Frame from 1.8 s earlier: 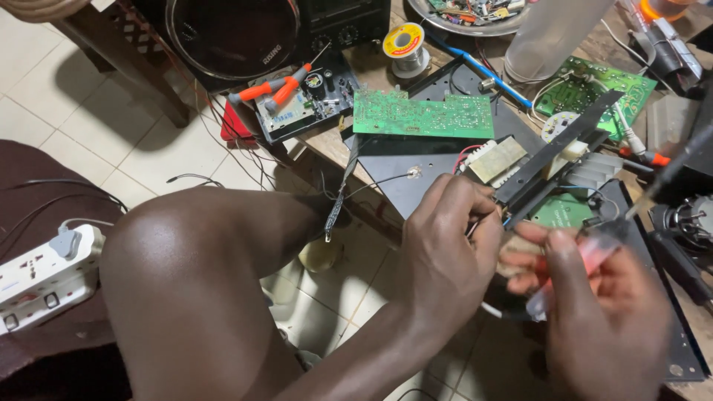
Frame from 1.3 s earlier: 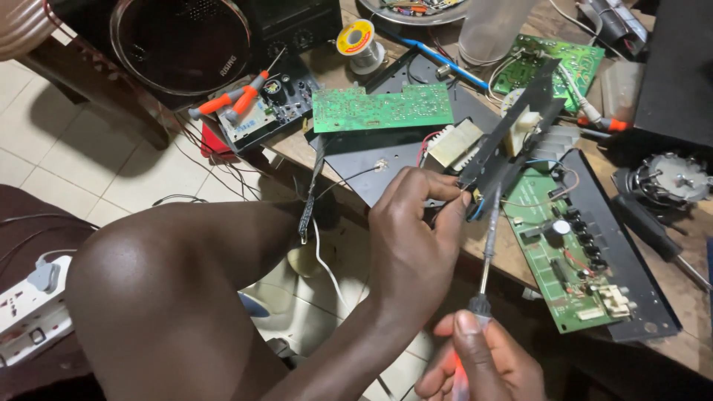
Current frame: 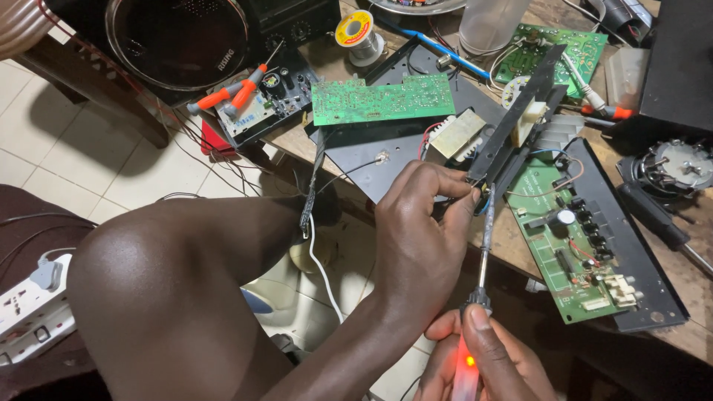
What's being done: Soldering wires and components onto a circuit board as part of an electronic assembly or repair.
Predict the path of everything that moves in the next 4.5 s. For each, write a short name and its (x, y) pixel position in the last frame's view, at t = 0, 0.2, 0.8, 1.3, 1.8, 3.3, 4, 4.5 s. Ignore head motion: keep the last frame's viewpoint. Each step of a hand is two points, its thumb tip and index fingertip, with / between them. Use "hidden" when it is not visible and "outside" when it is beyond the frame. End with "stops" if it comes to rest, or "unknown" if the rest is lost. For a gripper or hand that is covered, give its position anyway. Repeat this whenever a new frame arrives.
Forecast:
right hand: (483, 312)/(434, 334) (481, 312)/(434, 333) (484, 308)/(435, 331) (490, 307)/(441, 330) (473, 311)/(438, 331) (475, 317)/(449, 332) stops

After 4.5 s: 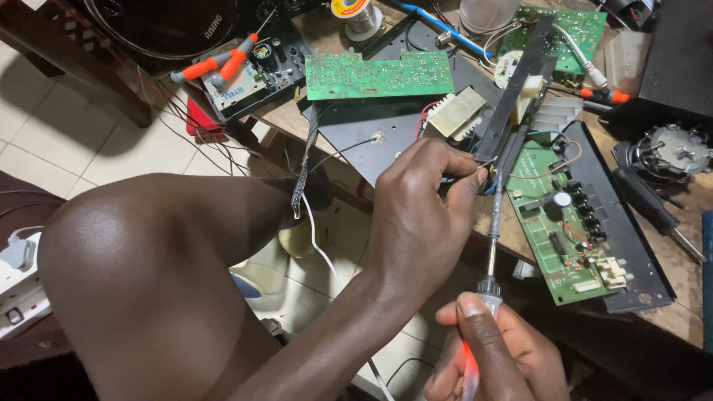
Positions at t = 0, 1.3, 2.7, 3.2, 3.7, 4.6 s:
soldering iron with glowing red translucent handle: (488, 287) (495, 290) (502, 286) (499, 281) (527, 274) (508, 300)
long black metal panel with switch and socket: (518, 95) (521, 96) (516, 97) (519, 97) (524, 111) (520, 116)
thin pinkish wire: (483, 165) (484, 167) hidden hidden hidden (462, 190)
right hand: (478, 307)/(445, 322) (491, 308)/(445, 326) (459, 304)/(420, 324) (454, 292)/(414, 313) (479, 298)/(441, 318) (496, 314)/(456, 331)

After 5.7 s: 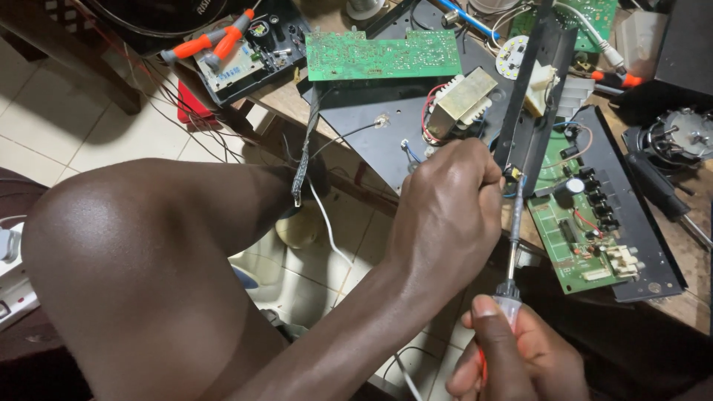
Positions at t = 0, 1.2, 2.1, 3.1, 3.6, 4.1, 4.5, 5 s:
soldering iron with glowing red translucent handle: (508, 291) (511, 288) (526, 287) (515, 286) (515, 288) (536, 284) (526, 282) (522, 278)
right hand: (503, 304)/(467, 321) (500, 309)/(472, 324) (519, 307)/(480, 319) (504, 303)/(471, 314) (493, 311)/(474, 321) (515, 308)/(491, 317) (507, 300)/(483, 313) (503, 299)/(480, 315)

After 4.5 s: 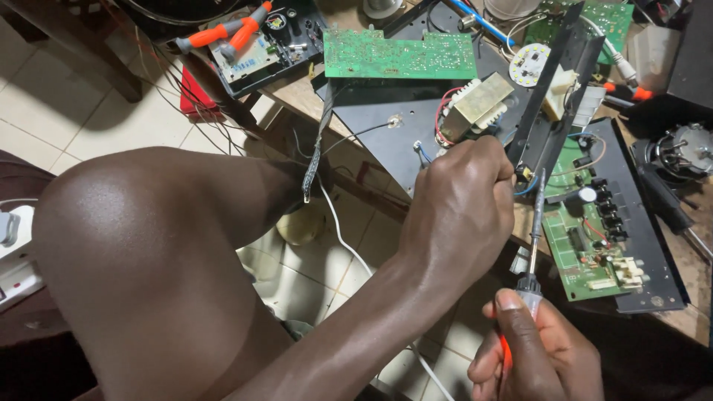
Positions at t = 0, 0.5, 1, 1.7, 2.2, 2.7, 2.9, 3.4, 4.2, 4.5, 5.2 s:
soldering iron with glowing red translucent handle: (529, 285) (526, 281) (530, 282) outside (705, 248) (694, 227) (696, 222) (666, 190) (625, 201) (556, 159) (504, 157)
long black metal panel with switch and socket: (556, 98) (556, 97) (542, 104) (558, 88) (558, 88) (558, 88) (541, 129) (538, 106) (562, 114) (578, 108) (552, 113)
thin pinkish wire: hidden hidden (517, 177) (615, 261) (656, 273) (606, 259) (593, 267) (569, 255) (544, 213) (491, 181) (462, 180)
left hand: (495, 184)/(497, 187) (496, 184)/(497, 188) (499, 187)/(499, 192) (603, 245)/(589, 251) (619, 256)/(601, 245) (506, 193)/(495, 195) (515, 203)/(486, 190) (504, 171)/(476, 167) (474, 168)/(476, 152) (447, 171)/(470, 128) (430, 185)/(439, 149)
right hand: (510, 303)/(486, 315) (507, 302)/(483, 316) (504, 304)/(484, 319) (649, 302)/(619, 265) (618, 255)/(579, 272) (636, 226)/(608, 196) (614, 242)/(597, 206) (585, 234)/(577, 228) (562, 237)/(548, 224) (505, 204)/(496, 193) (475, 202)/(471, 190)

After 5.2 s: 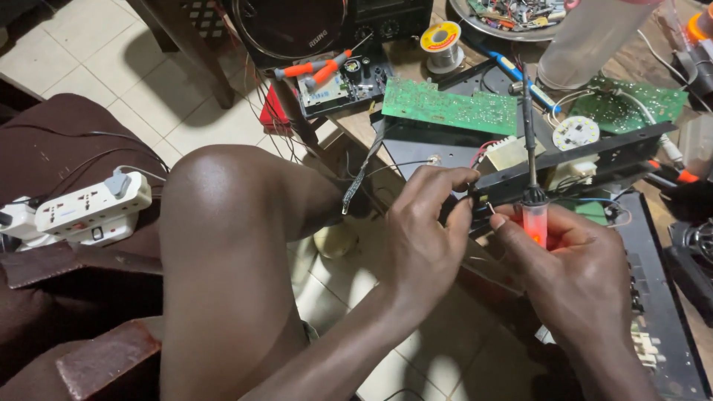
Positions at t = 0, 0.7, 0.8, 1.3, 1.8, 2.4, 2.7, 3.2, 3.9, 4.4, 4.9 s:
soldering iron with glowing red translucent handle: (535, 196) (548, 191) (548, 191) (606, 158) (580, 140) (575, 146) (579, 148) (632, 182) (642, 265) (628, 244) (616, 241)
long black metal panel with switch and socket: (574, 163) (562, 156) (565, 153) (576, 166) (598, 170) (611, 178) (616, 179) (605, 179) (605, 184) (596, 182) (591, 181)
thin pinkish wire: (492, 211) (495, 216) (494, 218) (493, 222) (491, 226) (488, 229) stops
left hand: (462, 207)/(475, 177) (487, 214)/(483, 182) (490, 214)/(485, 183) (485, 211)/(486, 180) (492, 210)/(471, 189) (488, 213)/(479, 179) (487, 212)/(479, 181) (483, 209)/(477, 183) (486, 210)/(484, 189) stops
right hand: (501, 231)/(500, 221) (499, 229)/(502, 227) (501, 232)/(503, 225) (551, 202)/(562, 182) (544, 192)/(560, 170) (539, 192)/(553, 174) (540, 194)/(554, 172) (561, 224)/(577, 200) (631, 282)/(608, 295) (623, 257)/(605, 295) (618, 261)/(603, 241)

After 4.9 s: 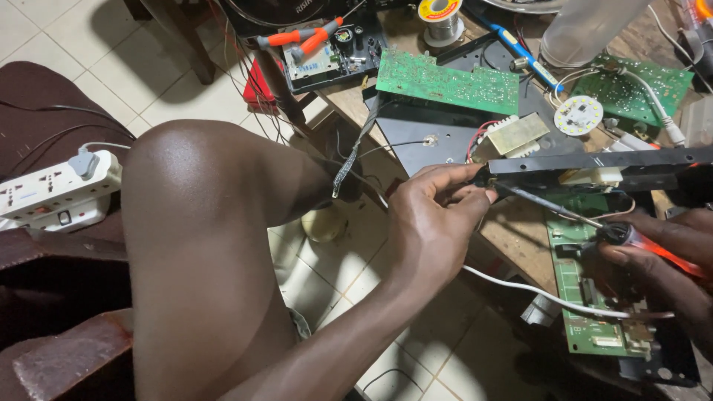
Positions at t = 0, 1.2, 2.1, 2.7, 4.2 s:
soldering iron with glowing red translucent handle: (615, 233) (617, 225) (628, 222) (633, 223) (614, 176)
long black metal panel with switch and socket: (602, 169) (591, 163) (591, 170) (588, 170) (576, 179)
thin pinkish wire: (482, 218) hidden hidden hidden (474, 206)
left hand: (486, 200)/(484, 178) (484, 198)/(481, 177) (485, 197)/(482, 172) (484, 198)/(482, 175) (475, 190)/(463, 156)
right hand: (617, 254)/(602, 232) (634, 252)/(623, 211) (664, 197)/(655, 190) (638, 243)/(624, 204) (612, 210)/(647, 194)

